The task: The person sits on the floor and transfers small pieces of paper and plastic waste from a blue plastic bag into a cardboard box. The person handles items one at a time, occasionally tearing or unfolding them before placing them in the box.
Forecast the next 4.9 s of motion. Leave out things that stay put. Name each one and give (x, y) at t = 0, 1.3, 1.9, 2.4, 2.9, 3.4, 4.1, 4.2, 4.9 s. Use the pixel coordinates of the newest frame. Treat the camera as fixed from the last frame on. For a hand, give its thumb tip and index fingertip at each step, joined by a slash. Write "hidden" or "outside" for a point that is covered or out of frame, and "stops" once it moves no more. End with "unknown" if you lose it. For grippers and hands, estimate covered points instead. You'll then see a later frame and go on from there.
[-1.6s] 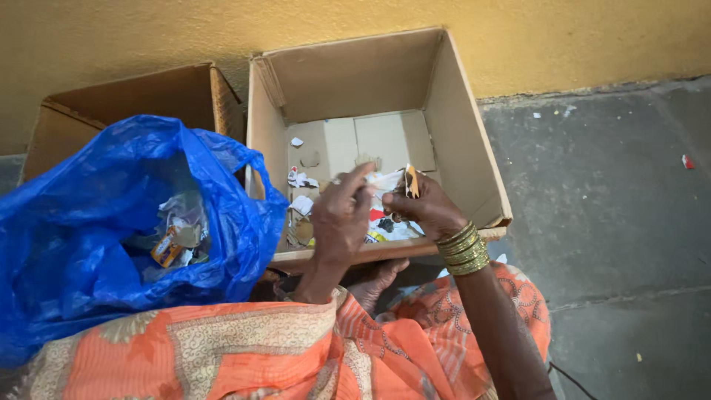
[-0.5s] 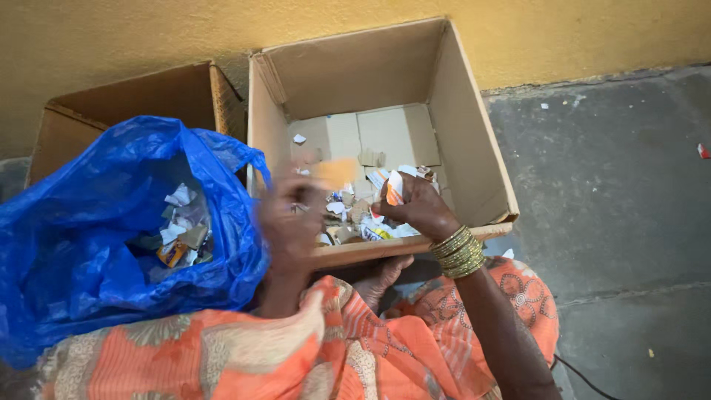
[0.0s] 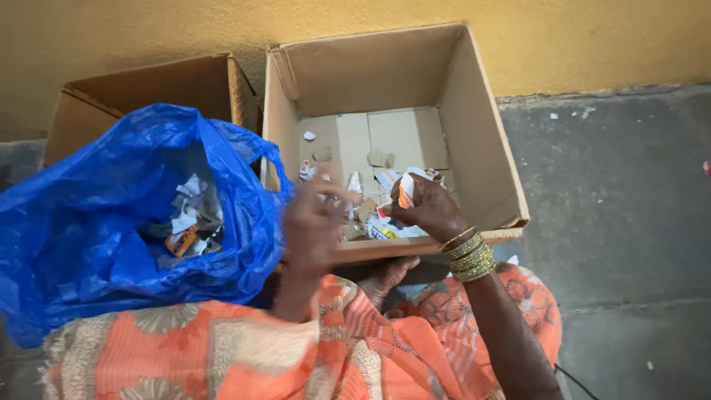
corrugated cardboard scrap: hidden (404, 194) (296, 217) (174, 243) stops
bunch of paper and plastic scraps: hidden hidden hidden (394, 217) (394, 217) (343, 213) (381, 230) (384, 221) (418, 175)
yellow printed wrapper: (381, 231) (381, 231) (381, 231) (381, 231) (381, 231) (395, 235) (415, 240) (413, 234) (425, 217)
left hand: (347, 197)/(332, 175) (392, 206)/(377, 169) (231, 214)/(212, 203) (370, 236)/(355, 237) (372, 229)/(355, 224) (374, 229)/(356, 230) (371, 234)/(354, 233) (373, 235)/(352, 239) (370, 211)/(362, 202)
right hand: (387, 212)/(395, 199) (410, 186)/(402, 177) (410, 181)/(411, 160) (407, 159)/(414, 146) (407, 207)/(425, 167) (354, 251)/(345, 212) (377, 231)/(371, 221) (375, 219)/(373, 208) (414, 157)/(423, 143)

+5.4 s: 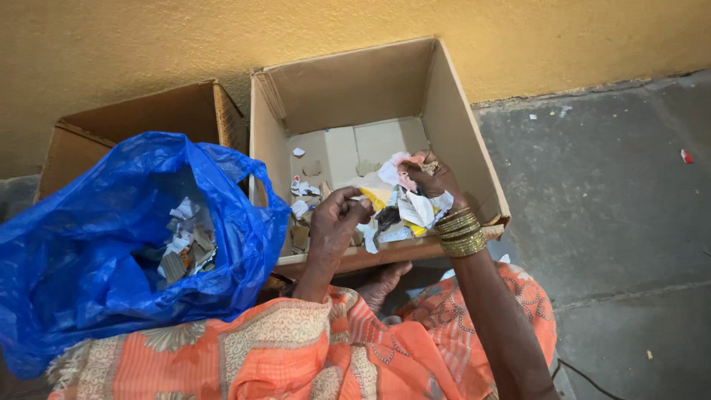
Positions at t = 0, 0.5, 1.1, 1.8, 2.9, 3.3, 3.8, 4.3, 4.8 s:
yellow and clear plastic wrapper: (372, 200) (226, 180) (95, 254) stops
bunch of paper and plastic scraps: (411, 187) (414, 185) (416, 185) (413, 175) (409, 171) (412, 172) (402, 177) (394, 185) (394, 185)
white paper piece: (417, 209) (420, 206) (420, 205) hidden (170, 251) hidden hidden hidden hidden
yellow printed wrapper: (416, 228) (416, 224) (416, 224) (412, 196) (407, 229) stops
crumpled white and pink paper: (392, 169) (396, 165) (401, 164) (407, 161) (403, 164) (404, 166) (393, 174) (368, 195) (284, 226)
left hand: (365, 203)/(364, 194) (228, 197)/(238, 196) (383, 231)/(371, 196) (276, 216)/(267, 205) (286, 215)/(259, 195) (392, 212)/(394, 202) (240, 218)/(218, 206) (356, 198)/(345, 174) (229, 208)/(201, 198)
right hand: (405, 171)/(414, 162) (414, 167)/(423, 157) (417, 167)/(422, 161) (419, 164)/(431, 158) (417, 168)/(429, 161) (418, 169)/(430, 163) (405, 177)/(416, 169) (395, 185)/(401, 174) (393, 186)/(399, 178)

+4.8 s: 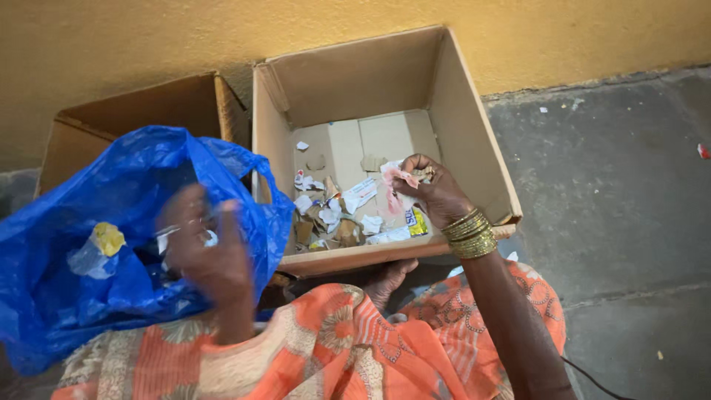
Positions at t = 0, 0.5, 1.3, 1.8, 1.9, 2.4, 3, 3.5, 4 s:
bunch of paper and plastic scraps: (400, 181) (405, 183) (396, 193) (393, 195) (392, 197) (400, 195) stops
crumpled white and pink paper: (289, 222) (181, 261) (181, 261) (181, 261) (181, 261) (181, 261) (181, 261) (181, 261) hidden
small white paper scrap: hidden hidden hidden (371, 193) (372, 195) (331, 183) hidden hidden hidden
left hand: (234, 203)/(205, 193) (383, 196)/(384, 177) (332, 191)/(326, 180) (356, 189)/(349, 169) (360, 193)/(355, 174) (315, 183)/(308, 161) (356, 214)/(364, 201) (271, 208)/(264, 200) (376, 209)/(386, 186)
right hand: (400, 182)/(406, 173) (392, 193)/(395, 181) (386, 207)/(390, 196) (385, 214)/(387, 207) (384, 214)/(387, 208) (387, 210)/(388, 203) (384, 207)/(382, 198) (385, 209)/(376, 190) (383, 212)/(371, 188)

